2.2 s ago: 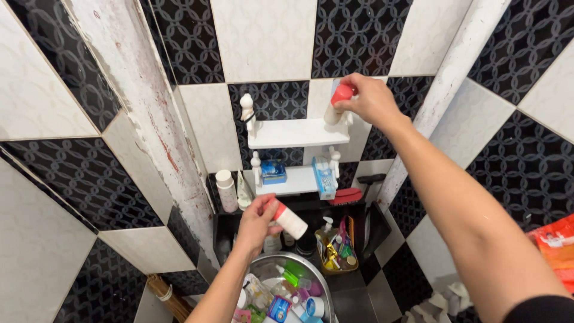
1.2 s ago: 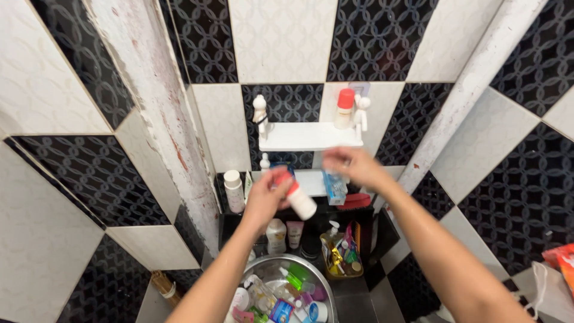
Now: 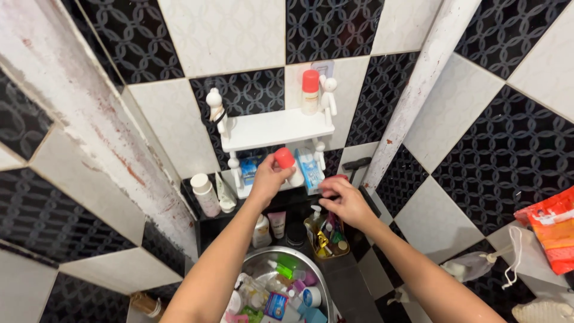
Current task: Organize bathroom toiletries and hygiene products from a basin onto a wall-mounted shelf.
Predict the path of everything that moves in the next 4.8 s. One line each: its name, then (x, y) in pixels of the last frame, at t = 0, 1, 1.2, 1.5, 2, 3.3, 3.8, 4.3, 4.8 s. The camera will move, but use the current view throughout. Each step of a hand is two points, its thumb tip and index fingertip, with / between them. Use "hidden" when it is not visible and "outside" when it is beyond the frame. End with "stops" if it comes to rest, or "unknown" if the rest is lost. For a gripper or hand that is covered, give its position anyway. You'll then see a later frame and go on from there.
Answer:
white bottle with red cap: (289, 167) (261, 162) (240, 174) (226, 186) (217, 194) (237, 196) (242, 187) (245, 194) (244, 182)
light blue toothpaste box: (309, 171) (307, 168) (302, 170) (278, 172) (270, 162) (243, 169) (236, 168) (236, 173) (231, 167)
left hand: (294, 169)/(289, 158) (270, 161)/(253, 152) (248, 175)/(229, 170) (234, 186)/(216, 181) (227, 195)/(208, 191) (246, 202)/(236, 179) (249, 199)/(242, 178) (242, 206)/(246, 184) (244, 194)/(241, 174)
right hand: (322, 203)/(320, 188) (300, 189)/(317, 182) (306, 187)/(318, 182) (288, 188)/(298, 179) (281, 172)/(288, 158) (249, 189)/(250, 175) (257, 183)/(250, 168) (253, 184)/(245, 168) (268, 176)/(264, 162)

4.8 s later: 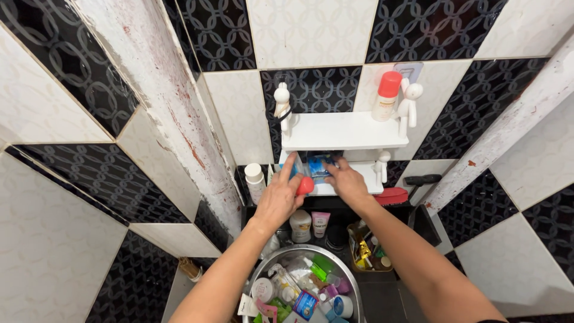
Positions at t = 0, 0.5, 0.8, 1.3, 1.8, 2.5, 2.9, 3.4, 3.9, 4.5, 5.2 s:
white bottle with red cap: (387, 96) (387, 96) (387, 96) (387, 96) (387, 96) (387, 96) (387, 96) (387, 96) (387, 96) (386, 91) (365, 204)
white bottle with red cap: (304, 188) (314, 178) (299, 181) (270, 192) (331, 192) (379, 195) (369, 167) (367, 164) (370, 154) stops
light blue toothpaste box: (292, 168) (303, 163) stops
left hand: (300, 198)/(301, 177) (307, 188)/(311, 168) (297, 192)/(295, 167) (276, 202)/(268, 182) (323, 186)/(326, 169) (371, 214)/(367, 201) (336, 225)/(330, 209) (306, 232)/(302, 219) (390, 105)/(384, 91) (401, 89)/(387, 69) (359, 229)/(345, 209)
right hand: (326, 180)/(324, 164) (310, 196)/(326, 172) (306, 186)/(327, 163) (298, 178)/(323, 155) (344, 196)/(337, 185) (384, 195)/(379, 183) (371, 173)/(374, 150) (375, 167)/(383, 147) (416, 170)/(424, 152) (435, 163)/(444, 145) (366, 220)/(365, 191)

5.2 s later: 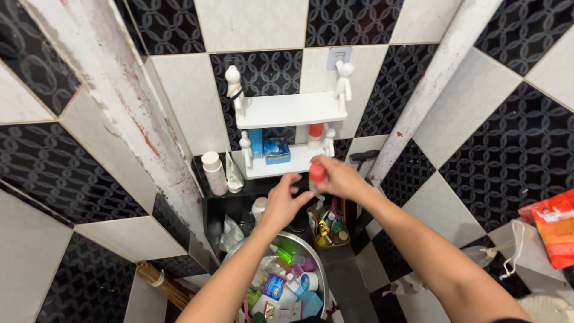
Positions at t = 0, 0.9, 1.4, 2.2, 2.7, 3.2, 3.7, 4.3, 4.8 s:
white bottle with red cap: (317, 178) (322, 139) (316, 146) stops
purple carton: (307, 264) (307, 264) (307, 264) (299, 260) (296, 257) (302, 278) (307, 219) (313, 203) (295, 140)
left hand: (312, 194)/(298, 179) (251, 245)/(241, 237) (261, 287)/(256, 283) outside (277, 295)/(274, 289) (296, 284)/(300, 269) (315, 235)/(295, 222) (316, 224)/(304, 199) (289, 220)/(282, 208)
right hand: (317, 187)/(313, 161) (318, 149)/(323, 128) (301, 252)/(297, 241) (298, 270)/(287, 258) (300, 260)/(301, 247) (316, 268)/(301, 254) (322, 228)/(318, 202) (328, 201)/(317, 175) (303, 152)/(298, 133)

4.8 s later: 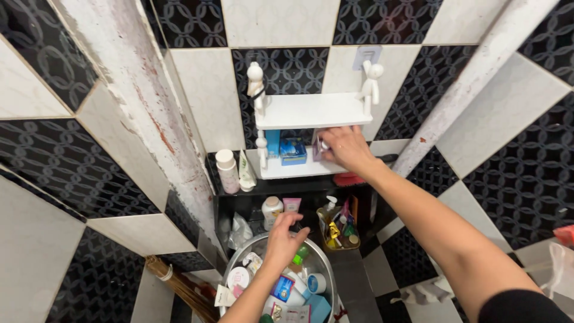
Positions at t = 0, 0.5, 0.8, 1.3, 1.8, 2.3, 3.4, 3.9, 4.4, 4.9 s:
white jar with blue lid label: (316, 284) (316, 284) (316, 284) (316, 284) (312, 283) (304, 258) (291, 229) (296, 210) (290, 146) (285, 151)
left hand: (307, 230)/(300, 217) (275, 232)/(269, 223) (285, 227)/(278, 219) (296, 271)/(291, 265) (257, 288)/(254, 284) (261, 286)/(259, 281) (280, 210)/(296, 228) (279, 202)/(288, 198) (241, 228)/(245, 225) (232, 241)/(233, 237)
right hand: (324, 158)/(321, 137) (319, 139)/(317, 125) (318, 160)/(316, 143) (325, 267)/(320, 259) (319, 288)/(311, 285) (305, 271)/(305, 250) (302, 248)/(298, 212) (298, 233)/(305, 203) (289, 159)/(299, 141) (285, 166)/(294, 148)

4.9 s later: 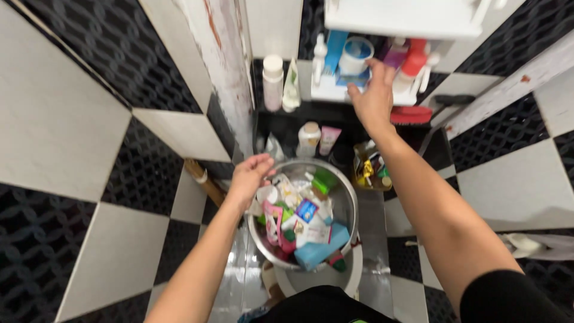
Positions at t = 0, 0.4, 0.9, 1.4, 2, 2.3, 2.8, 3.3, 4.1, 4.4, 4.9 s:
white and pink round jar: (267, 195) (267, 195) (266, 194) (275, 188) (357, 122) (365, 114) (368, 118) stops
large turquoise box: (322, 248) (322, 248) (322, 248) (322, 248) (322, 248) (322, 248) (322, 248) (322, 248) (350, 230) (381, 218) (442, 194)
left hand: (270, 161)/(271, 156) (258, 200)/(255, 197) (256, 217)/(248, 209) (263, 219)/(259, 212) (276, 200)/(273, 193) (269, 203)/(266, 196) (277, 206)/(269, 194) (278, 238)/(276, 238) (333, 249)/(314, 234) (364, 249)/(355, 224) (393, 207)/(413, 218)
right hand: (350, 85)/(368, 63) (320, 188)/(320, 180) (280, 203)/(269, 187) (275, 202)/(278, 183) (350, 129)/(372, 116) (358, 115)/(381, 100) (308, 193)/(313, 183) (336, 217)/(341, 212) (365, 206)/(369, 197) (410, 192)/(402, 180) (471, 195)/(463, 171)

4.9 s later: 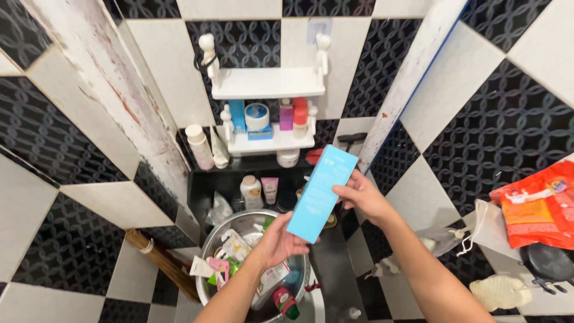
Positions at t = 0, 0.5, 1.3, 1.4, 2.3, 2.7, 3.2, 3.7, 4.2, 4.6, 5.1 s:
large turquoise box: (322, 194) (339, 85) (386, 144) (385, 149) (323, 142) (323, 142) (322, 146) stops
red scrub brush: (314, 156) (314, 156) (314, 156) (325, 154) (307, 202) (304, 204) (329, 199) (330, 240) (305, 214) (313, 209) (308, 207)
left hand: (289, 211)/(312, 219) (318, 145)/(296, 107) (322, 175)/(323, 156) (317, 165)/(319, 149) (294, 195)/(297, 189) (289, 199)/(292, 193) (318, 197)/(320, 190) (302, 236)/(302, 227) (273, 261)/(271, 255) (268, 265)/(266, 259) (265, 266)/(263, 262)
right hand: (335, 188)/(333, 175) (333, 97)/(367, 69) (382, 148)/(405, 141) (381, 153)/(402, 146) (328, 145)/(332, 125) (324, 144)/(330, 121) (336, 203)/(337, 194) (333, 244)/(335, 238) (305, 223)/(307, 220) (311, 223)/(316, 220) (283, 264)/(294, 255)

